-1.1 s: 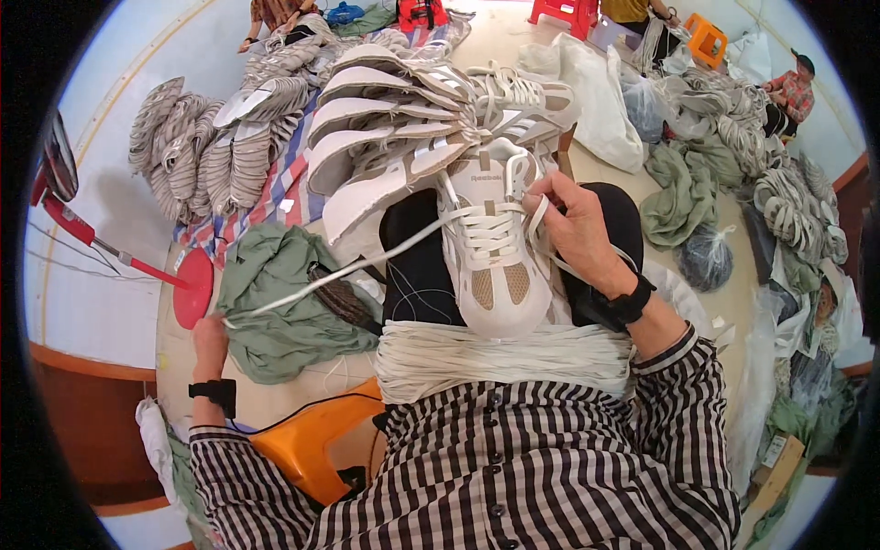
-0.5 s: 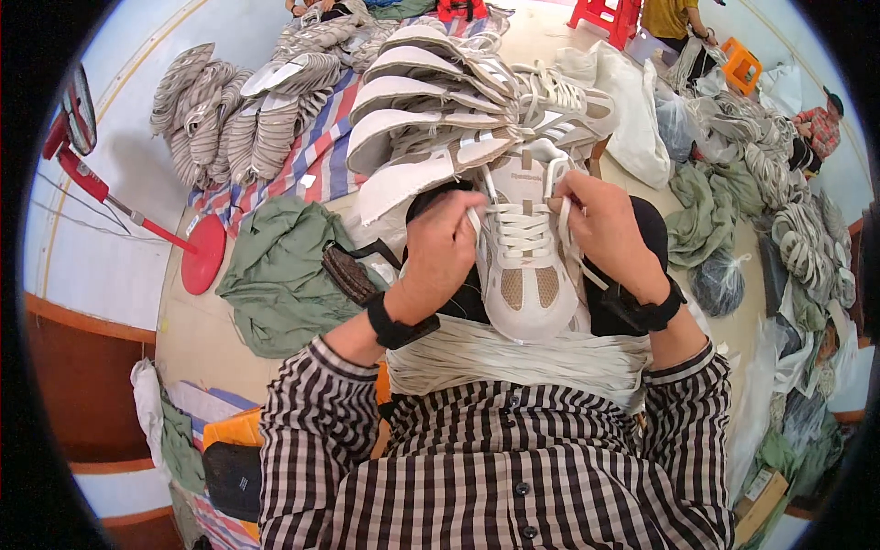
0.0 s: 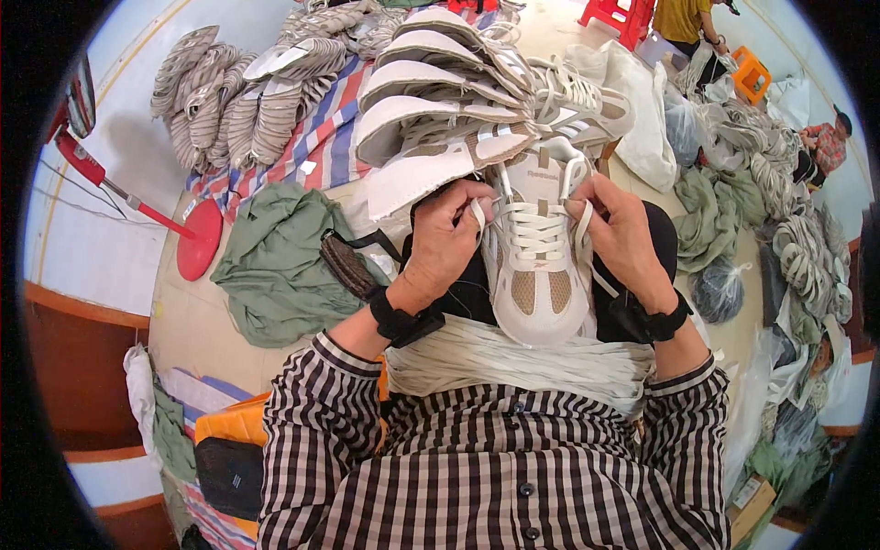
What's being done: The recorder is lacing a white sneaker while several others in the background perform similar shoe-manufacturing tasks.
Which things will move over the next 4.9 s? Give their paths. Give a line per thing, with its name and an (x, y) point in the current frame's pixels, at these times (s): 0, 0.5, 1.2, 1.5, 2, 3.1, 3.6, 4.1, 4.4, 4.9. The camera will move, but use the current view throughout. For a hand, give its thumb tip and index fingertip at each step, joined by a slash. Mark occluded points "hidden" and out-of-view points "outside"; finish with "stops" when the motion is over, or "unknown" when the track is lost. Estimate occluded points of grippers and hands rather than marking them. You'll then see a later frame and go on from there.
white and beige sneaker upper: (539, 253) (539, 249) (542, 248) (547, 245) (546, 245) (548, 248) (558, 199) (558, 199) (544, 270) (545, 249)
white shoelace: (536, 223) (540, 222) (540, 226) (539, 228) (539, 228) (540, 223) (554, 219) (550, 270) (580, 252) (542, 204)
left hand: (483, 200)/(489, 194) (494, 207)/(496, 200) (465, 211)/(476, 197) (492, 205)/(515, 183) (489, 212)/(506, 199) (511, 198)/(504, 195) (614, 504)/(633, 490) unknown
right hand: (575, 207)/(581, 202) (577, 206)/(587, 203) (605, 202)/(600, 189) (571, 200)/(566, 181) (587, 224)/(570, 200) (551, 164)/(551, 175) (307, 299)/(317, 275) (568, 202)/(563, 193) (605, 268)/(606, 256) (618, 180)/(619, 185)

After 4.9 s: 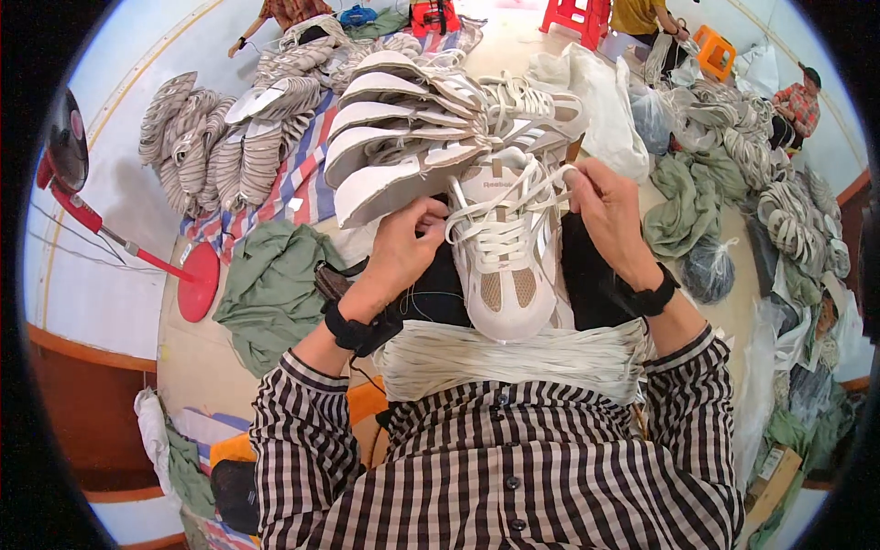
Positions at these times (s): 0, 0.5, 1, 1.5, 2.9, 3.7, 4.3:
white shoelace: (500, 212) (501, 215) (480, 217) (477, 214) (514, 211) stops
left hand: (438, 226)/(441, 211) (420, 228)/(421, 230) (274, 246)/(279, 244) (195, 238)/(197, 223) (472, 229)/(469, 222) (410, 257)/(414, 229) (440, 241)/(443, 224)
right hand: (569, 178)/(572, 182) (587, 180)/(588, 179) (535, 209)/(538, 205) (529, 218)/(536, 217) (597, 195)/(597, 185) (670, 189)/(664, 183) (708, 203)/(707, 196)

